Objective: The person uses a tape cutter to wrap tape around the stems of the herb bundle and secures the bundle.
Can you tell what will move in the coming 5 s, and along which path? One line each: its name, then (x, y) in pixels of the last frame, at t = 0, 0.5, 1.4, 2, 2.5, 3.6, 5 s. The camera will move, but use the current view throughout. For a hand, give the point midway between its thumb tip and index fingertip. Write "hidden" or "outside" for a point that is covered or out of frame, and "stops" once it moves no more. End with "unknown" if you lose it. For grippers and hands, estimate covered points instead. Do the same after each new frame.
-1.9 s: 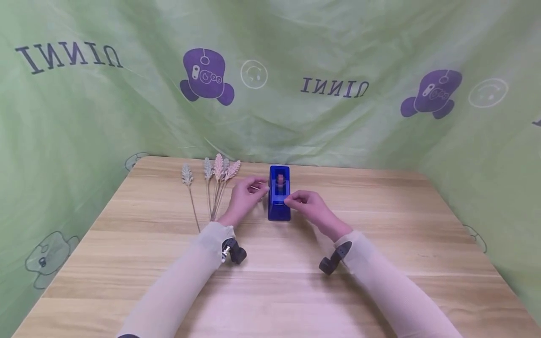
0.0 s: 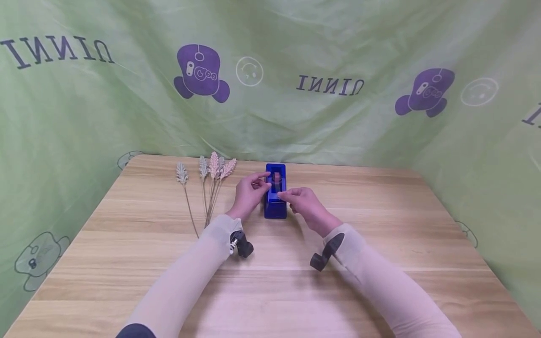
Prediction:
strip of clear tape: (277, 190) (278, 191) (279, 197) (278, 201) (280, 205) (280, 212) (278, 212)
left hand: (270, 179) (270, 179) (270, 179) (270, 179) (270, 179) (270, 179) (203, 219)
right hand: (278, 198) (278, 202) (280, 214) (281, 223) (284, 229) (282, 241) (278, 241)

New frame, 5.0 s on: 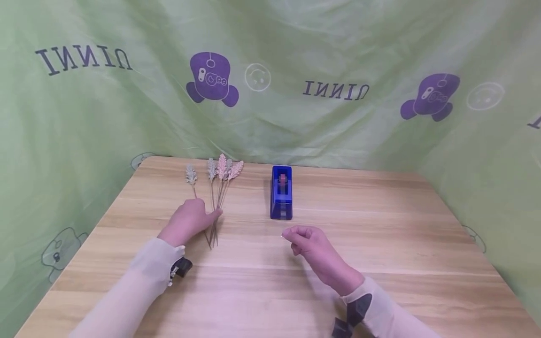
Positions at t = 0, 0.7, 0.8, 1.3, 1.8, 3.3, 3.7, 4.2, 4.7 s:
bundle of pink and grey herb sprigs: (216, 186) (216, 187) (215, 187) (215, 185) (218, 186) (222, 188) (231, 202) (229, 219) (258, 232)
strip of clear tape: (283, 211) (283, 211) (283, 211) (283, 211) (283, 211) (285, 205) (287, 200) (289, 196) (290, 194)
left hand: (211, 218) (208, 218) (208, 218) (206, 214) (200, 209) (191, 214) (196, 225) (184, 237) (212, 245)
right hand: (283, 239) (283, 239) (283, 239) (282, 239) (282, 240) (286, 231) (291, 221) (294, 212) (296, 207)

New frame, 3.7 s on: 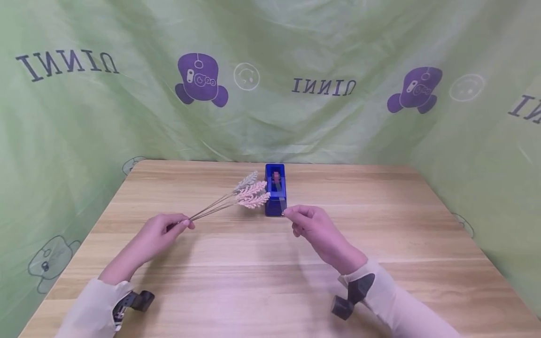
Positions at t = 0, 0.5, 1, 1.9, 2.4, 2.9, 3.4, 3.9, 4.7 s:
bundle of pink and grey herb sprigs: (225, 202) (224, 218) (253, 230) (299, 220) (312, 216) (316, 215) stops
strip of clear tape: (281, 196) (282, 192) (283, 190) (278, 200) (277, 204) (278, 206) stops
left hand: (191, 227) (179, 239) (208, 245) (256, 231) (268, 227) (272, 226) (272, 226) (274, 224) (277, 218)
right hand: (285, 217) (287, 208) (290, 202) (280, 220) (278, 227) (279, 230) stops

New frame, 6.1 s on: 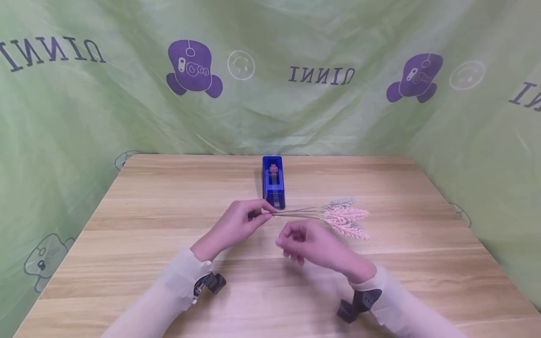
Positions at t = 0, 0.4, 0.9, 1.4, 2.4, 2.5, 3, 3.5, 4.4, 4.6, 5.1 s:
right hand: (279, 247) (282, 213) (278, 217) (280, 215) (281, 215) (281, 215) (283, 218) (285, 220) stops

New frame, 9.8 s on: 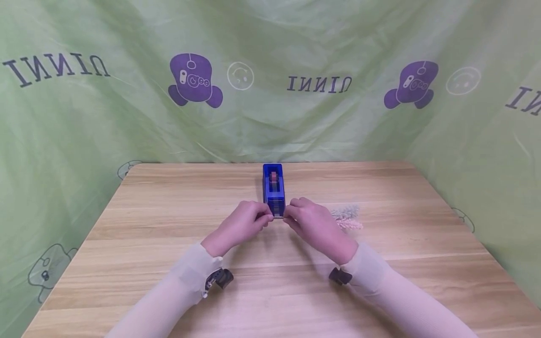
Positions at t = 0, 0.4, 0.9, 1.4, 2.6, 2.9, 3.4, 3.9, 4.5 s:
right hand: (285, 221) (285, 222) (285, 220) (286, 221) (282, 219) (283, 218) (284, 220) (277, 215) (277, 214)

